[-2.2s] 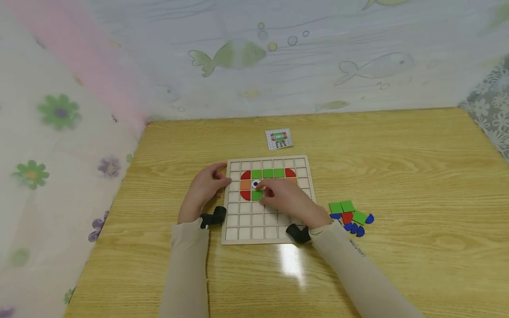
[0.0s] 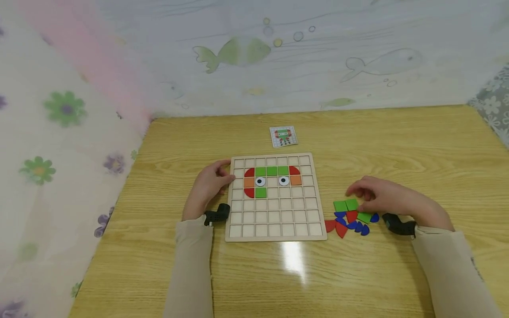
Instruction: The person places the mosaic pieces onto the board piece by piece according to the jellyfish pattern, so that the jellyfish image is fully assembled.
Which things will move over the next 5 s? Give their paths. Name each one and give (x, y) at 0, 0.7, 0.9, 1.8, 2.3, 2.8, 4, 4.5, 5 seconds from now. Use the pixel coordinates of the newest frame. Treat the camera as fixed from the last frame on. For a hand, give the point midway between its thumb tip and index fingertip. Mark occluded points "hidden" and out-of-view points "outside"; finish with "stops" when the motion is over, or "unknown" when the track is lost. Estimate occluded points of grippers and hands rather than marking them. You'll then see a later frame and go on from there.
green square tile: (352, 204) (342, 198) (338, 193) (302, 188) (285, 189) (275, 191) stops
right hand: (350, 202) (338, 197) (332, 191) (295, 183) (281, 183) (274, 187) (284, 184) (311, 191) (326, 201)

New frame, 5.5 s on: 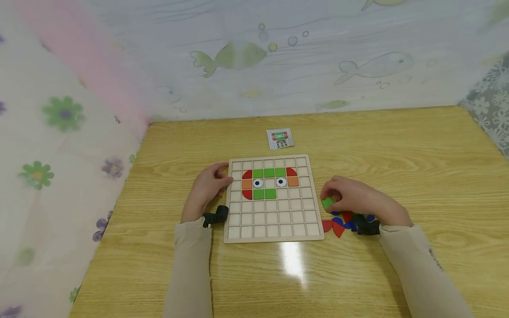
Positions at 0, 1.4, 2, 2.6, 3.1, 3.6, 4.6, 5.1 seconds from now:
green square tile: (328, 204) (289, 189) (281, 192) stops
red quarter-circle tile: (338, 230) (338, 230) (338, 230) (338, 230) (338, 230) (338, 230) (338, 224) (337, 216)
red quarter-circle tile: (348, 216) (348, 216) (348, 216) (348, 216) hidden hidden hidden (340, 196)
right hand: (322, 205) (285, 185) (280, 190) (280, 191) (283, 190) (304, 199) (333, 229) (331, 222)

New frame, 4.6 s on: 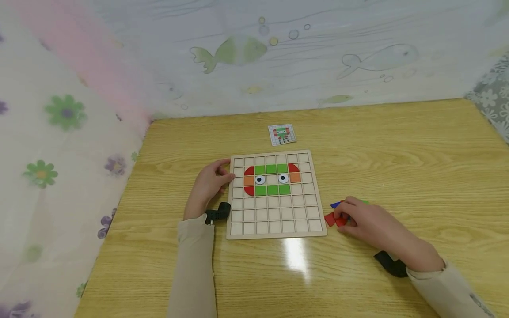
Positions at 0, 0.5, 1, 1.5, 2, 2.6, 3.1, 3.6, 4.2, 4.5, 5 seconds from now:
red quarter-circle tile: (340, 221) (339, 213) (337, 207) (338, 203) (330, 189) (308, 180) (298, 187) stops
right hand: (335, 226) (333, 219) (331, 210) (334, 207) (317, 194) (301, 180) (294, 183) (293, 186) (294, 188) (293, 186) (291, 184)

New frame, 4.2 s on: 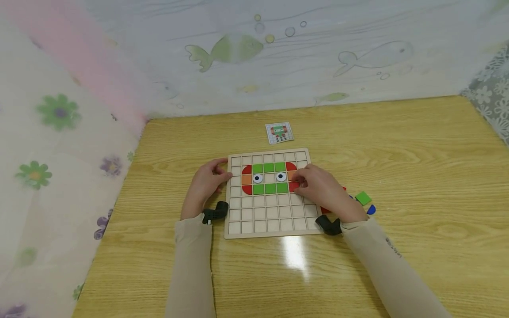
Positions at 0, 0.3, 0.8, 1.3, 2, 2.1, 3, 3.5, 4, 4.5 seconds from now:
green square tile: (363, 198) (363, 198) (363, 198) (363, 198) (363, 198) (363, 198) (354, 185) (342, 170) (337, 158) (295, 174)
right hand: (291, 187) (291, 185) (289, 183) (315, 182) (353, 193) (359, 197) (347, 182) (337, 167) (334, 152) (290, 172)

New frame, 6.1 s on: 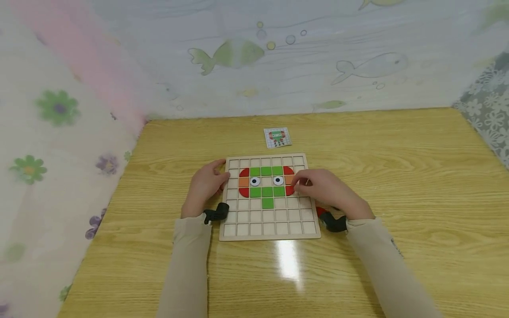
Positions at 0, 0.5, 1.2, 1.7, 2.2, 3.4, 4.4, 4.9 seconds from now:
red quarter-circle tile: (335, 195) (335, 195) (334, 195) (332, 194) (326, 188) (293, 194) (280, 202) (280, 202)
right hand: (291, 188) (321, 187) (331, 194) (327, 192) (320, 185) (290, 191) (276, 203) (276, 203)

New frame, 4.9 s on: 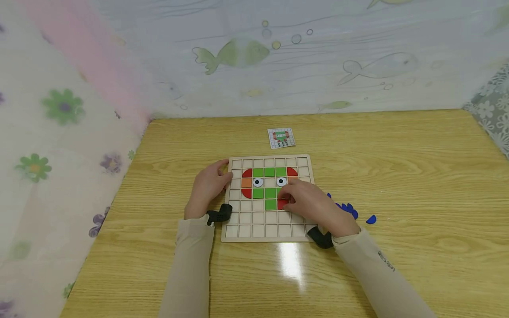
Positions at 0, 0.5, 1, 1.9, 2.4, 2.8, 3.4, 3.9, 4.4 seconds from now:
right hand: (278, 204) (278, 205) (279, 205) (277, 198) (274, 202) (276, 202) (294, 197) (317, 211) (320, 217)

